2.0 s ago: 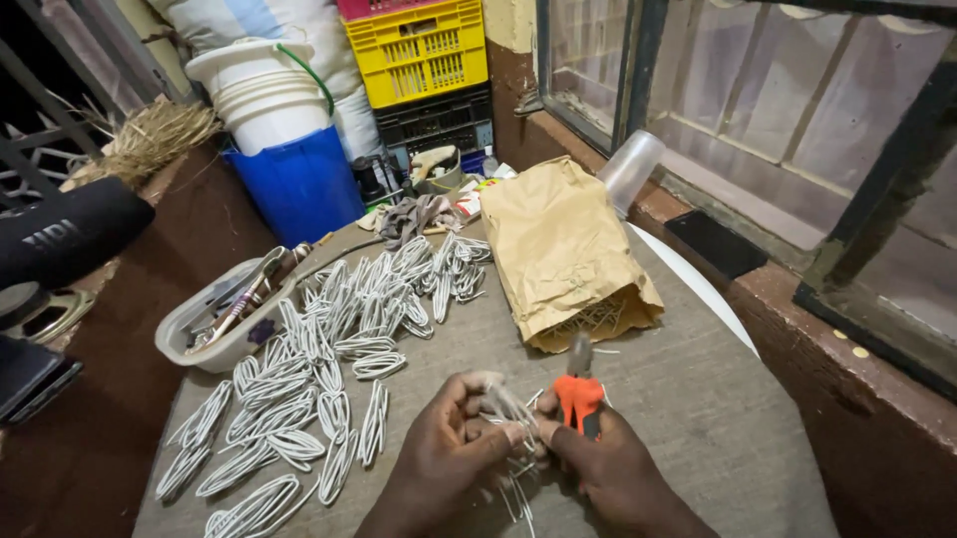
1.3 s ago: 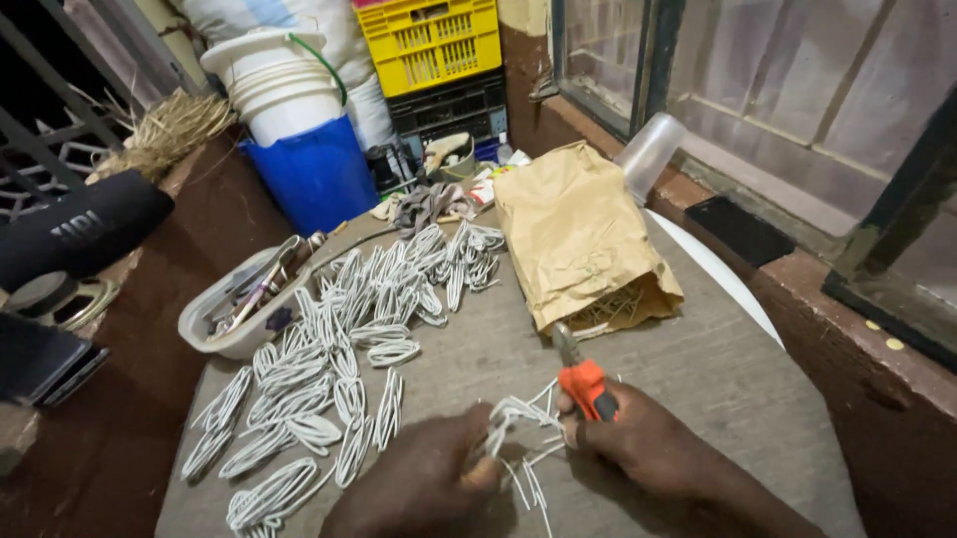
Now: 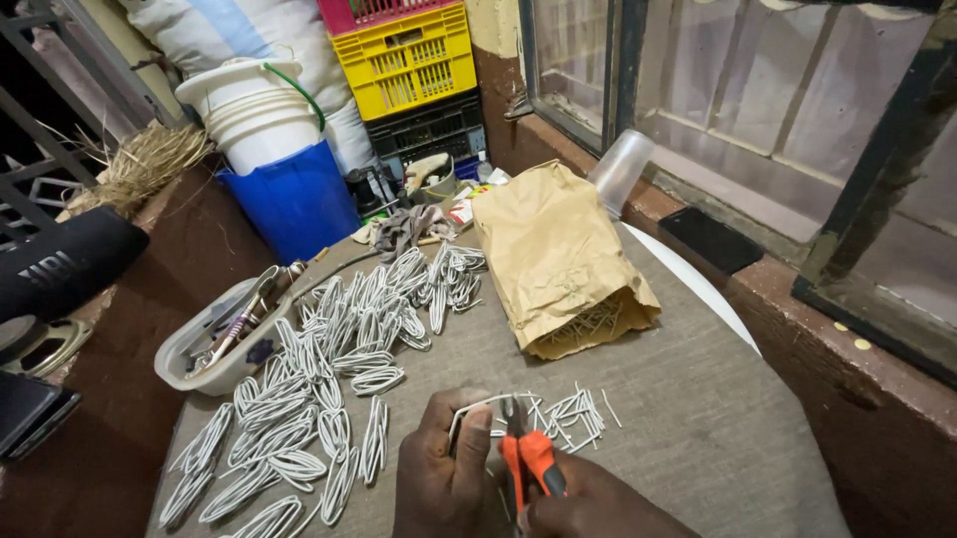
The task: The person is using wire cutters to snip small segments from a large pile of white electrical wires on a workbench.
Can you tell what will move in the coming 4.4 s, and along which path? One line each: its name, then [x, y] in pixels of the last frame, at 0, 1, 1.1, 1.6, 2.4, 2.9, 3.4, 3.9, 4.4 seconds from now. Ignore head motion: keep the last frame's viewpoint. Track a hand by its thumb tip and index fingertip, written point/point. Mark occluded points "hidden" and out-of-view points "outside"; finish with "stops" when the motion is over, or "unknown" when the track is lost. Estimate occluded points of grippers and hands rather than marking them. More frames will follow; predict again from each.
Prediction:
orange-handled wire cutters: [528, 451] [518, 447] [518, 446] [560, 431] [574, 420] [585, 420] [597, 427] [597, 400] [566, 456]
folded white wire bundle: [468, 411] [465, 424] [465, 423] [454, 416] [525, 431] [533, 444] [533, 434] [546, 453] [474, 420]
left hand: [482, 413]/[493, 405] [485, 417]/[494, 411] [485, 420]/[495, 410] [472, 418]/[492, 408] [514, 439]/[526, 417] [524, 458]/[531, 431] [522, 449]/[539, 426] [536, 468]/[558, 461] [485, 422]/[490, 437]
right hand: [522, 519]/[528, 502] [509, 488]/[486, 476] [502, 479]/[483, 455] [536, 452]/[544, 482] [542, 439]/[550, 476] [554, 444]/[570, 476] [559, 434]/[577, 463] [562, 421]/[577, 441] [542, 471]/[548, 476]

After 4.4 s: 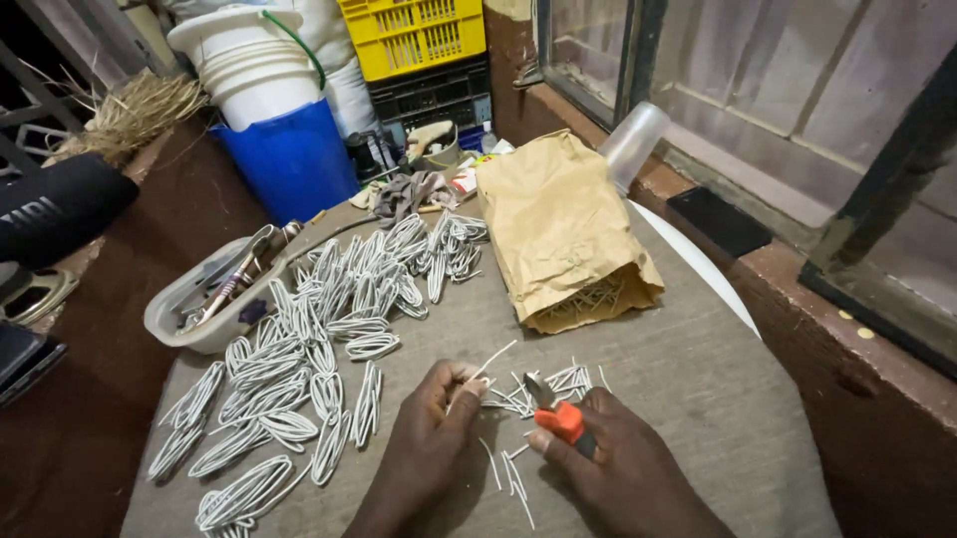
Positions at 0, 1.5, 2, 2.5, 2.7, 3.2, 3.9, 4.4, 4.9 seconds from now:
orange-handled wire cutters: [559, 421] [531, 421] [528, 418] [525, 418] [524, 414] [529, 430] [565, 398] [556, 395] [575, 362]
folded white wire bundle: [470, 381] [477, 376] [484, 379] [478, 380] [480, 380] [491, 389] [476, 402] [496, 391] [487, 419]
left hand: [480, 384]/[485, 399] [477, 389]/[477, 372] [480, 393]/[471, 393] [480, 395]/[464, 399] [479, 394]/[465, 398] [488, 406]/[482, 399] [491, 411]/[485, 384] [510, 404]/[534, 394] [489, 443]/[486, 447]
right hand: [535, 435]/[540, 440] [528, 455]/[545, 476] [522, 454]/[542, 471] [519, 445]/[498, 433] [514, 440]/[496, 433] [503, 478]/[508, 488] [533, 424]/[527, 425] [517, 421]/[515, 399] [555, 406]/[555, 402]

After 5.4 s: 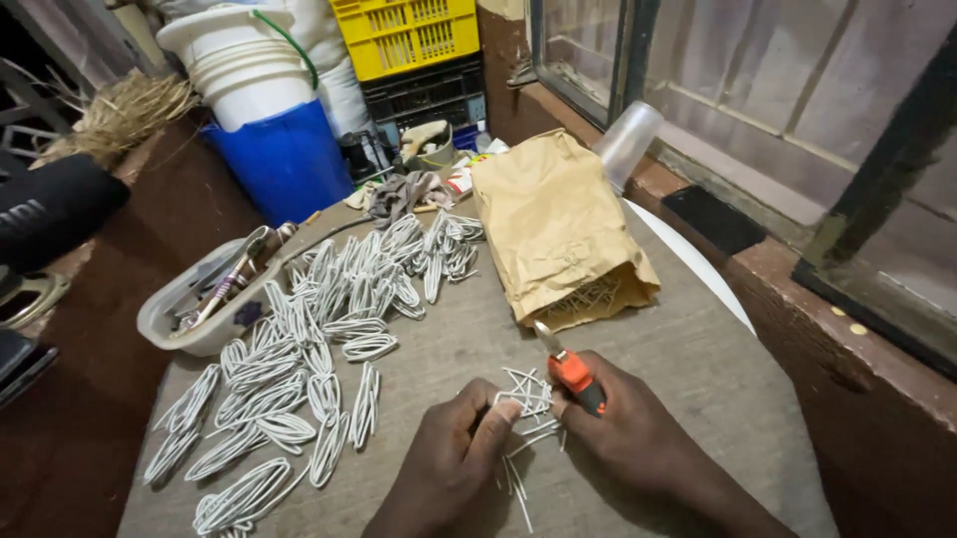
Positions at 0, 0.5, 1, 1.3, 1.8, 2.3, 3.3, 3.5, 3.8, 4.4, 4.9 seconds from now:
orange-handled wire cutters: [571, 372] [541, 428] [527, 414] [525, 406] [524, 405] [529, 424] [542, 393] [555, 387] [565, 388] [564, 402] [596, 401]
folded white wire bundle: [516, 399] [471, 368] [473, 370] [478, 371] [482, 373] [470, 389] [504, 403] [498, 407] [516, 409] [519, 411] [538, 400]
left hand: [514, 405]/[508, 431] [464, 369]/[478, 367] [466, 376]/[476, 381] [474, 376]/[482, 381] [481, 381]/[489, 386] [481, 397]/[476, 410] [499, 406]/[502, 422] [516, 419]/[515, 416] [506, 415]/[518, 416] [514, 414]/[523, 429] [532, 405]/[558, 408]
right hand: [557, 399]/[555, 394] [539, 465]/[533, 420] [514, 447]/[506, 390] [514, 441]/[508, 383] [511, 432]/[509, 388] [507, 444]/[513, 430] [511, 404]/[508, 431] [525, 403]/[524, 420] [529, 400]/[537, 429] [535, 406]/[535, 423] [547, 395]/[550, 403]

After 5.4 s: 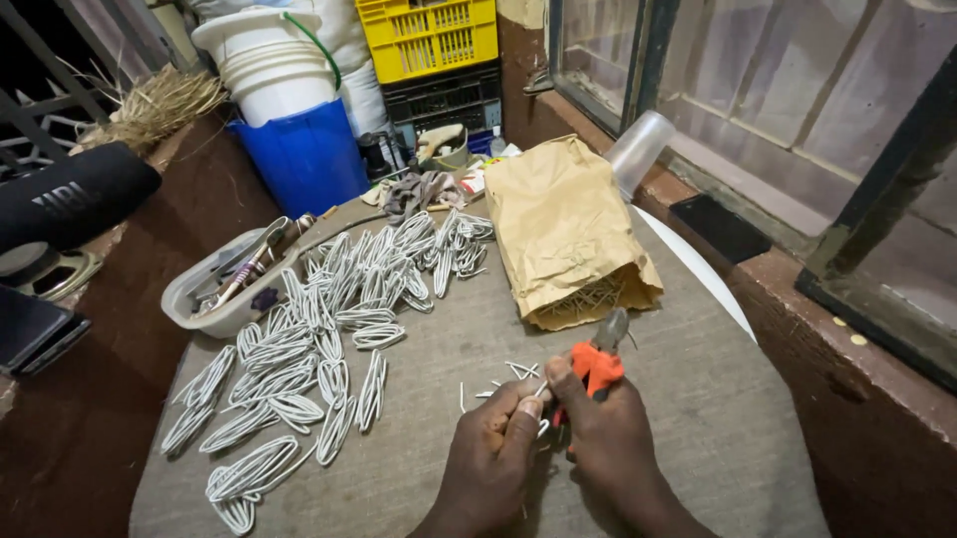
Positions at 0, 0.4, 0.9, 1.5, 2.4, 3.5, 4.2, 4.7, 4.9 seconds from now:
orange-handled wire cutters: [595, 366] [567, 376] [554, 415] [538, 419] [547, 419] [538, 415] [545, 409] [534, 381] [532, 377]
folded white wire bundle: [540, 396] [529, 398] [475, 362] [470, 373] [503, 381] [483, 388] [459, 390] [495, 385] [501, 387]
left hand: [534, 401]/[559, 388] [520, 407]/[539, 408] [481, 367]/[489, 393] [481, 374]/[495, 381] [509, 387]/[495, 398] [504, 389]/[490, 396] [496, 393]/[490, 396] [503, 394]/[520, 387] [512, 399]/[534, 375]
right hand: [553, 360]/[551, 391] [538, 372]/[541, 395] [525, 426]/[555, 465] [542, 459]/[521, 447] [554, 458]/[572, 472] [512, 449]/[509, 435] [536, 444]/[521, 406] [505, 420]/[506, 379] [511, 420]/[501, 395]

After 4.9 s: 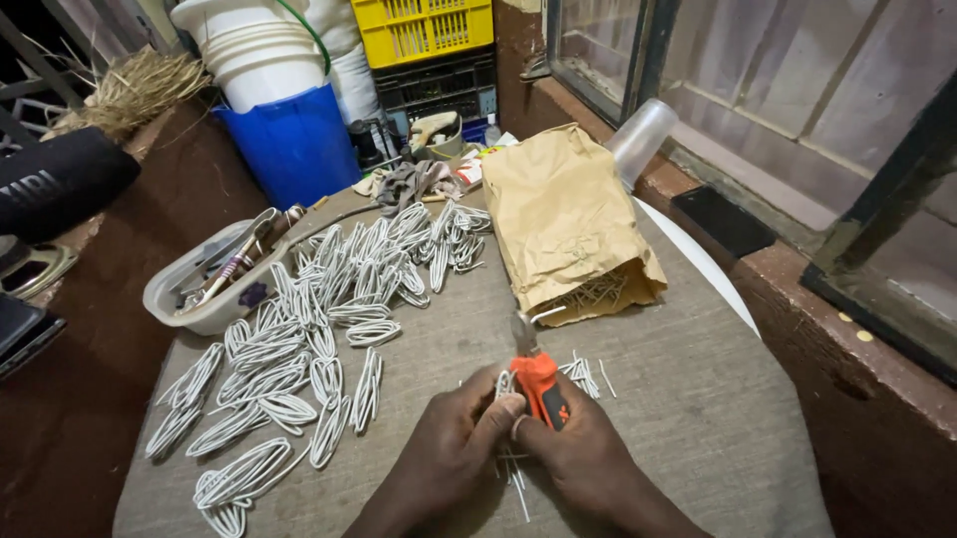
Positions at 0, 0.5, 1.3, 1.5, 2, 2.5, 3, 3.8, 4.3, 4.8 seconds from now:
orange-handled wire cutters: [535, 375] [561, 385] [555, 380] [550, 385] [575, 367] [558, 376] [559, 391] [532, 422] [544, 405] [543, 404]
folded white wire bundle: [504, 386] [513, 403] [493, 371] [490, 374] [484, 381] [508, 382] [459, 335] [492, 346] [501, 360] [504, 361]
left hand: [517, 400]/[538, 373] [522, 426]/[502, 457] [504, 372]/[508, 393] [496, 381]/[502, 389] [483, 398]/[479, 418] [486, 383]/[517, 398] [432, 357]/[462, 384] [475, 386]/[501, 399] [484, 398]/[507, 421] [490, 401]/[513, 424]
right hand: [514, 420]/[503, 394] [543, 394]/[535, 384] [517, 416]/[524, 411] [515, 422]/[516, 386] [537, 412]/[538, 375] [531, 425]/[537, 413] [537, 432]/[521, 420] [525, 470]/[504, 445] [530, 443]/[501, 408] [526, 444]/[498, 416]

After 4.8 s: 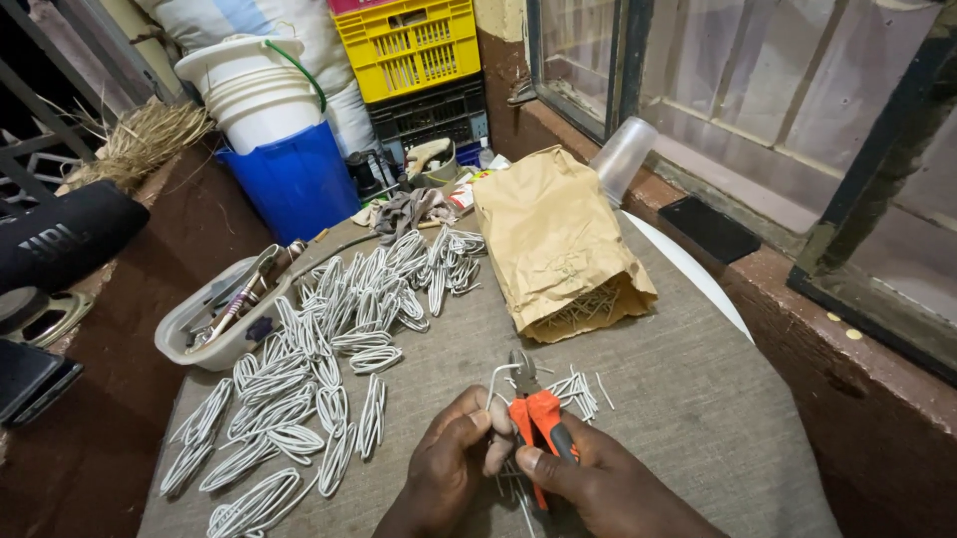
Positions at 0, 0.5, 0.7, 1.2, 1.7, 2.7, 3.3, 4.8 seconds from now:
orange-handled wire cutters: [535, 412] [537, 409] [540, 408] [554, 414] [543, 430] [531, 441] [539, 437] [553, 427]
folded white wire bundle: [496, 374] [497, 372] [502, 370] [502, 390] [489, 375] [492, 386] [491, 394] [494, 398]
right hand: [520, 452]/[494, 427] [524, 437]/[522, 465] [523, 443]/[519, 448] [545, 442]/[531, 411] [554, 487]/[511, 456] [552, 518]/[494, 464] [549, 491]/[507, 469] [540, 462]/[553, 472]

